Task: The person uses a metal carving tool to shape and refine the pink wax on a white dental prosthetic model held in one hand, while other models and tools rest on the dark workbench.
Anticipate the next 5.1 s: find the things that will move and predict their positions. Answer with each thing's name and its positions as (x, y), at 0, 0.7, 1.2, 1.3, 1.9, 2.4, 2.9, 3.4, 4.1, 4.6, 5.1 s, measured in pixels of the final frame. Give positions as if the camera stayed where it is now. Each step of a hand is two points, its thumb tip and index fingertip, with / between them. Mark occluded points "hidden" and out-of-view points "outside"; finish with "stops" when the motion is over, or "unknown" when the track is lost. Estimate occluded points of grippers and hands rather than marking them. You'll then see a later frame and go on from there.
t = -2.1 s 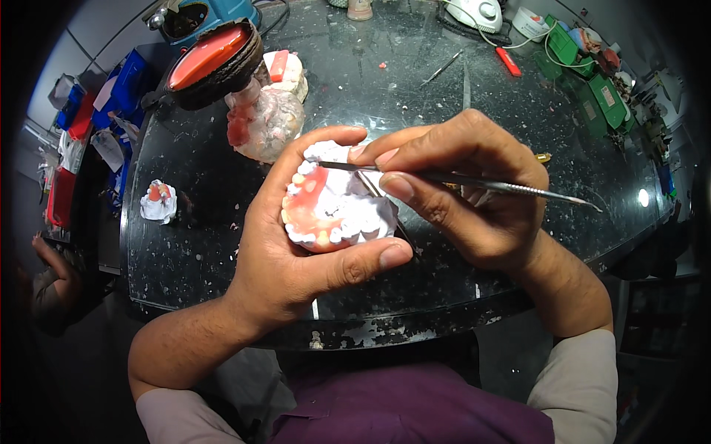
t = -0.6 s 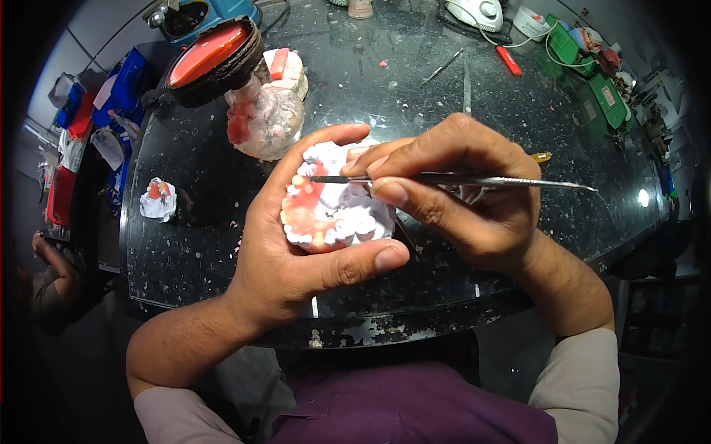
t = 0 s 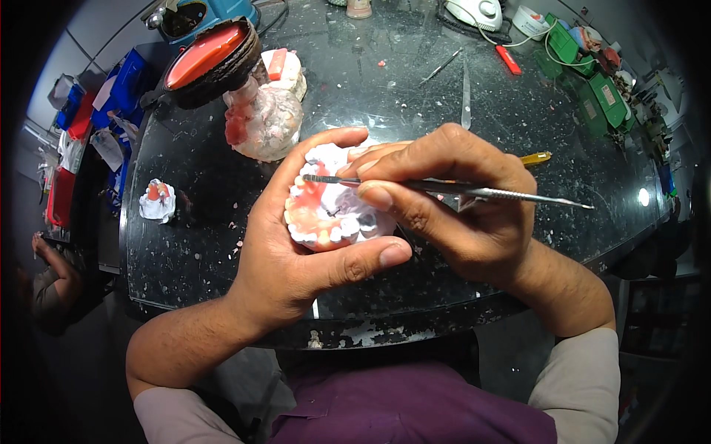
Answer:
double-ended metal wax carver: (449, 189) (447, 189) (451, 190) (451, 189) (456, 182) (456, 172) (456, 182) stops
left hand: (410, 252)/(361, 132) (397, 247)/(358, 136) (404, 249)/(361, 136) (405, 249)/(361, 138) (402, 243)/(360, 138) (401, 243)/(358, 141) (403, 242)/(358, 139) (399, 243)/(360, 134) (403, 251)/(364, 139) (410, 252)/(365, 140) unknown
right hand: (383, 194)/(384, 177) (378, 193)/(381, 176) (379, 195)/(383, 176) (380, 195)/(384, 176) (386, 183)/(389, 170) (390, 173)/(395, 164) (387, 183)/(388, 163) (382, 196)/(383, 171) (382, 200)/(386, 173) (385, 194)/(386, 173) (380, 202)/(379, 177)

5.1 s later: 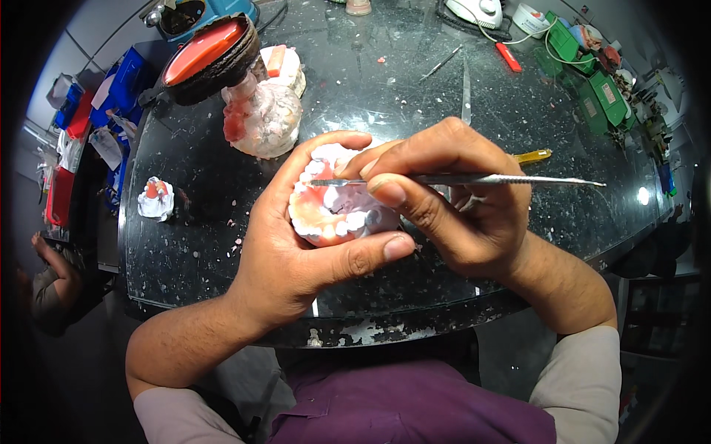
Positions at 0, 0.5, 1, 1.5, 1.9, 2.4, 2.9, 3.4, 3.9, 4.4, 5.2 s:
double-ended metal wax carver: (459, 179) (452, 187) (458, 180) (459, 183) (466, 182) (465, 180) (463, 184) (458, 187) (452, 195) (455, 193) (457, 179)

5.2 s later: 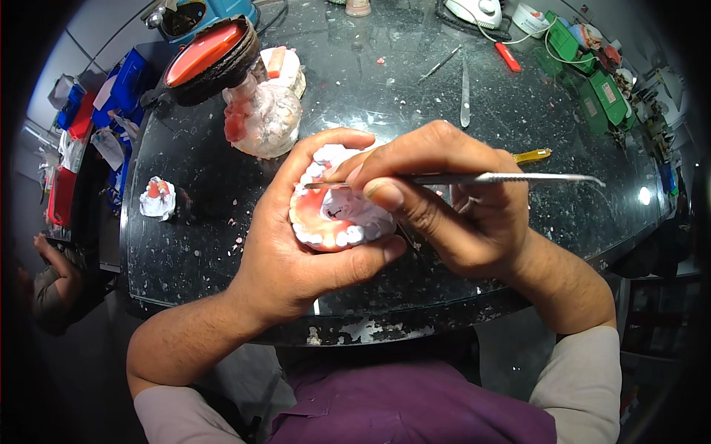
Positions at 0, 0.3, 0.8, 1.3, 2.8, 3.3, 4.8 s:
double-ended metal wax carver: (455, 178) (457, 173) (461, 179) (461, 181) (453, 197) (444, 208) (454, 208)
left hand: (397, 258)/(365, 136) (401, 257)/(366, 136) (406, 259)/(367, 138) (401, 260)/(365, 139) (391, 251)/(369, 134) (391, 253)/(368, 137) (411, 251)/(367, 136)
right hand: (379, 198)/(369, 175) (381, 193)/(372, 174) (381, 201)/(373, 175) (379, 206)/(375, 178) (378, 215)/(368, 190) (372, 223)/(357, 194) (379, 221)/(360, 196)

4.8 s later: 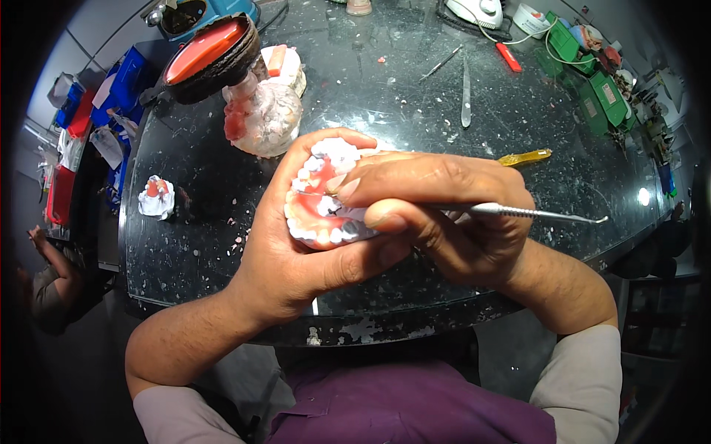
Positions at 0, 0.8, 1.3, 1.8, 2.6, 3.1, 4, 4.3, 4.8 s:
double-ended metal wax carver: (453, 208) (451, 213) (448, 229) (451, 223) (460, 213) (458, 209) (454, 210) (455, 175) (490, 85)
left hand: (410, 251)/(365, 136) (403, 255)/(366, 139) (397, 261)/(358, 134) (402, 264)/(360, 136) (392, 257)/(361, 139) unknown
right hand: (378, 222)/(360, 197) (375, 230)/(359, 199) (362, 251)/(352, 203) (370, 241)/(353, 201) (385, 221)/(366, 191) (386, 221)/(369, 185) (377, 216)/(357, 182) (394, 182)/(373, 139) (465, 86)/(417, 76)

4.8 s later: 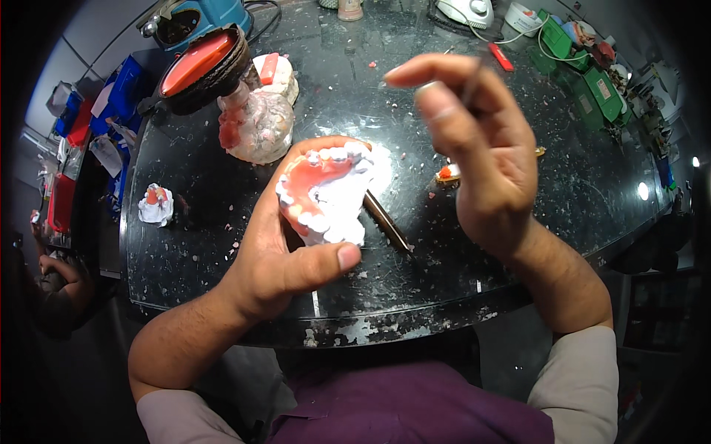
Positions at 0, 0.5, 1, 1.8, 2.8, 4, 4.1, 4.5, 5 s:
white dental model with pink wax: (327, 191) (344, 218) (344, 215) (323, 177) (313, 220) (313, 228) stops
double-ended metal wax carver: (472, 84) (366, 135) (377, 109) (466, 53) (439, 196) (453, 185) (454, 184) (451, 180) (446, 182)
left hand: (358, 252)/(349, 147) (362, 270)/(361, 151) (362, 274)/(362, 160) (242, 153)/(357, 157) (264, 140)/(358, 172) (278, 148)/(364, 192) (279, 148)/(364, 196) (280, 148)/(362, 189) (279, 149)/(360, 187)
right hand: (447, 87)/(401, 79) (359, 185)/(344, 160) (362, 165)/(355, 151) (450, 59)/(398, 47) (374, 194)/(370, 157) (374, 198)/(387, 176) (373, 198)/(386, 177) (374, 203)/(382, 178) (370, 213)/(372, 180)

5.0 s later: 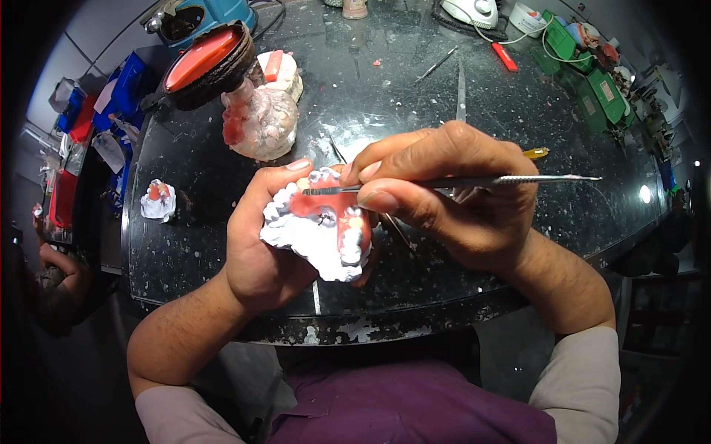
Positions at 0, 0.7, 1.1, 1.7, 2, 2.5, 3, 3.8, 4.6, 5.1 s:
white dental model with pink wax: (319, 224) (323, 215) stops
double-ended metal wax carver: (452, 182) (456, 128) (442, 197) (448, 195) (447, 194) stops
left hand: (285, 145)/(365, 185) (291, 137)/(366, 196) (282, 148)/(361, 159) (280, 144)/(359, 139) (282, 143)/(359, 140) (282, 145)/(358, 145) (285, 144)/(359, 147) (284, 146)/(362, 155) (287, 148)/(368, 164) (285, 146)/(365, 162)
right hand: (376, 211)/(378, 178) (429, 132)/(397, 109) (384, 196)/(372, 166) (383, 199)/(369, 180) (382, 203)/(360, 179) (375, 206)/(357, 179) (375, 217)/(358, 187) (375, 216)/(356, 189) (367, 207)/(362, 188) (369, 200)/(359, 177)

